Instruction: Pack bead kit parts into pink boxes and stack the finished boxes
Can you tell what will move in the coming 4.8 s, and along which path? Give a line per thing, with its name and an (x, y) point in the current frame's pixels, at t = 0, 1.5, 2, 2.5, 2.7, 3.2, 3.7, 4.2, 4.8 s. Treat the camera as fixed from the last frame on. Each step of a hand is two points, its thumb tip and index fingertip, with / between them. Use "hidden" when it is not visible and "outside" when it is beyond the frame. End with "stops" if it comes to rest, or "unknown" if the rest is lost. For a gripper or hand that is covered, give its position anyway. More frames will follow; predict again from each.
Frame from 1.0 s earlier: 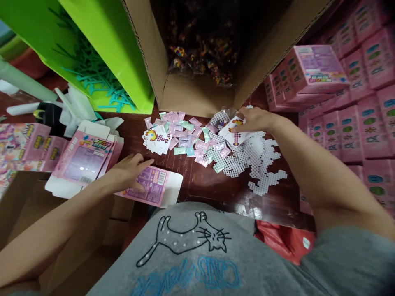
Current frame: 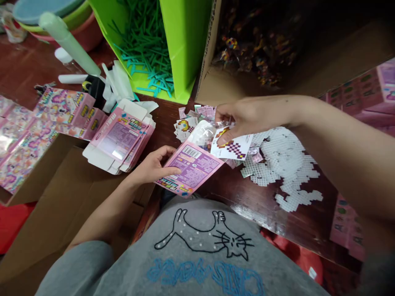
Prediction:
pink bead kit box: (190, 167) (141, 159) (191, 153) (202, 150) (207, 153) (213, 164) (219, 179) (223, 180) outside
pattern card and bead bag bunch: (227, 141) (151, 156) (190, 151) hidden hidden hidden hidden hidden hidden
teal plastic hammer: hidden hidden (226, 120) (218, 138) (209, 135) hidden hidden hidden hidden
left hand: (183, 173)/(180, 157) (144, 171)/(139, 166) (175, 168)/(165, 157) (194, 170)/(183, 153) (201, 172)/(191, 153) (202, 176)/(190, 140) (205, 161)/(204, 153) (212, 163)/(207, 161) unknown
right hand: (215, 148)/(215, 133) (158, 90)/(154, 90) (223, 126)/(226, 125) (229, 139)/(223, 130) (220, 139)/(213, 133) (232, 162)/(239, 139) (238, 169)/(237, 161) (236, 164)/(238, 165) outside

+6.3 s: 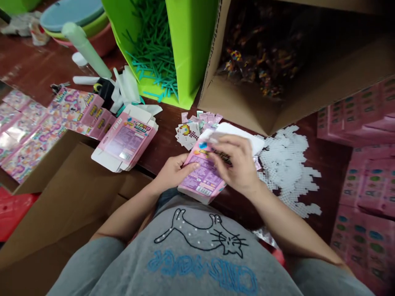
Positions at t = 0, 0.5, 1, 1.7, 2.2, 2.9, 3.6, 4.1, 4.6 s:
pink bead kit box: (206, 169) (208, 173) (216, 177) (195, 170) (180, 169) (181, 169) (183, 165) stops
white pattern card: hidden hidden hidden (192, 129) (188, 131) (187, 131) (214, 152) (247, 141) (264, 139)
bag of colored beads: hidden hidden hidden hidden hidden hidden hidden (241, 51) (238, 61)
left hand: (198, 164)/(199, 161) (196, 151)/(199, 150) (211, 152)/(211, 150) (181, 154)/(176, 151) (166, 162)/(163, 152) (178, 157)/(176, 141) (193, 166)/(202, 147) (249, 81)/(261, 63) (237, 84)/(243, 77)
right hand: (213, 155)/(215, 145) (229, 164)/(231, 153) (237, 162)/(236, 157) (214, 138)/(207, 128) (189, 140)/(183, 124) (188, 129)/(181, 121) (225, 147)/(224, 138) (249, 142)/(239, 143) (263, 142)/(259, 144)

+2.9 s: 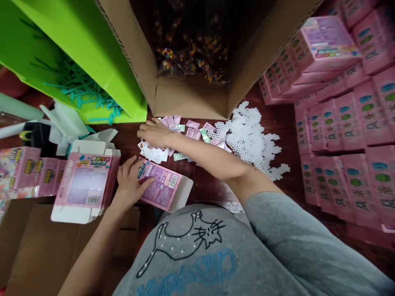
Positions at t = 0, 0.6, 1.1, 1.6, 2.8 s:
white pattern card: (151, 146) (183, 158) (207, 136) (220, 129) (208, 131)
bag of colored beads: hidden hidden (167, 53) (171, 62) (180, 131)
left hand: (152, 176)/(144, 161) (169, 180)/(170, 158) (188, 79)/(190, 59) (179, 83)/(184, 75) (182, 168)/(181, 134)
right hand: (151, 144)/(142, 139) (192, 148)/(188, 140) (210, 135)/(203, 139) (222, 131)/(220, 133) (212, 139)/(198, 108)

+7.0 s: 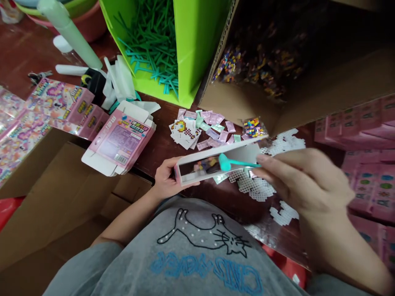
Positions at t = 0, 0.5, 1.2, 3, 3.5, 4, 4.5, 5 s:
pink bead kit box: (213, 164) (208, 163) (218, 187) outside hidden hidden hidden hidden
pink bead kit box: (120, 139) (120, 139) (120, 139) hidden (120, 141) (186, 160) (202, 164) (211, 171)
teal plastic hammer: (233, 163) (205, 168) (232, 165) hidden hidden hidden hidden hidden
left hand: (197, 188)/(187, 162) (201, 188)/(192, 166) (203, 167)/(199, 164) unknown
right hand: (251, 167)/(263, 154) (238, 170)/(218, 170) (239, 179)/(240, 163) outside unknown

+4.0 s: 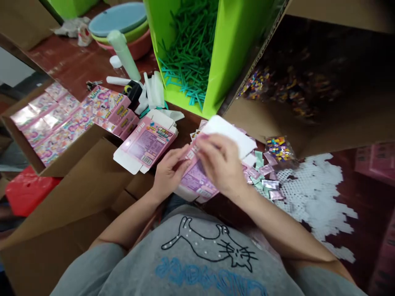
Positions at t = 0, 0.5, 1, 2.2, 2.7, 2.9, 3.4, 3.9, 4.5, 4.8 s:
pink bead kit box: (204, 169) (222, 174) (231, 183) (198, 169) (194, 180) (197, 184) (195, 181) (195, 181) (195, 181) (199, 181)
bag of colored beads: (279, 150) (279, 150) (279, 150) (279, 150) (278, 140) (268, 139) (247, 138) (226, 150) (238, 169) (241, 203)
white plastic pegboard: hidden hidden hidden hidden (277, 155) (274, 142) (248, 144) (234, 147) (246, 165) (250, 196)
white pattern card: (204, 138) (204, 138) (204, 138) (204, 138) (204, 138) (204, 138) (206, 139) (208, 136) (224, 163) (225, 191)
left hand: (188, 161)/(188, 145) (212, 177)/(216, 167) (218, 168)/(220, 161) (185, 151)/(179, 151) (182, 180)/(187, 164) (193, 173)/(204, 158) (200, 137)/(202, 123) (206, 127)/(205, 128) (217, 168)/(222, 149) (184, 195)/(208, 170)

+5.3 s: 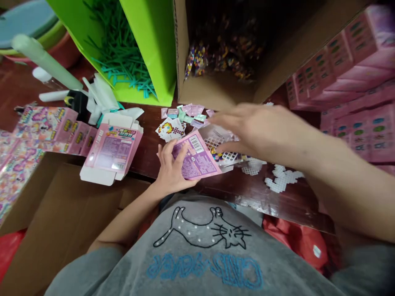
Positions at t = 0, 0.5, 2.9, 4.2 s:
pink bead kit box: (196, 157) (182, 161) (167, 141) (211, 184)
bag of colored beads: (217, 148) (179, 157) hidden hidden
white plastic pegboard: (226, 155) (186, 173) hidden hidden
left hand: (195, 175)/(186, 145) (190, 187)/(155, 147) (161, 168)/(146, 154) (197, 163)/(196, 159)
right hand: (215, 143)/(208, 119) (206, 116)/(212, 109) (170, 136)/(151, 141) (224, 162)/(225, 162)

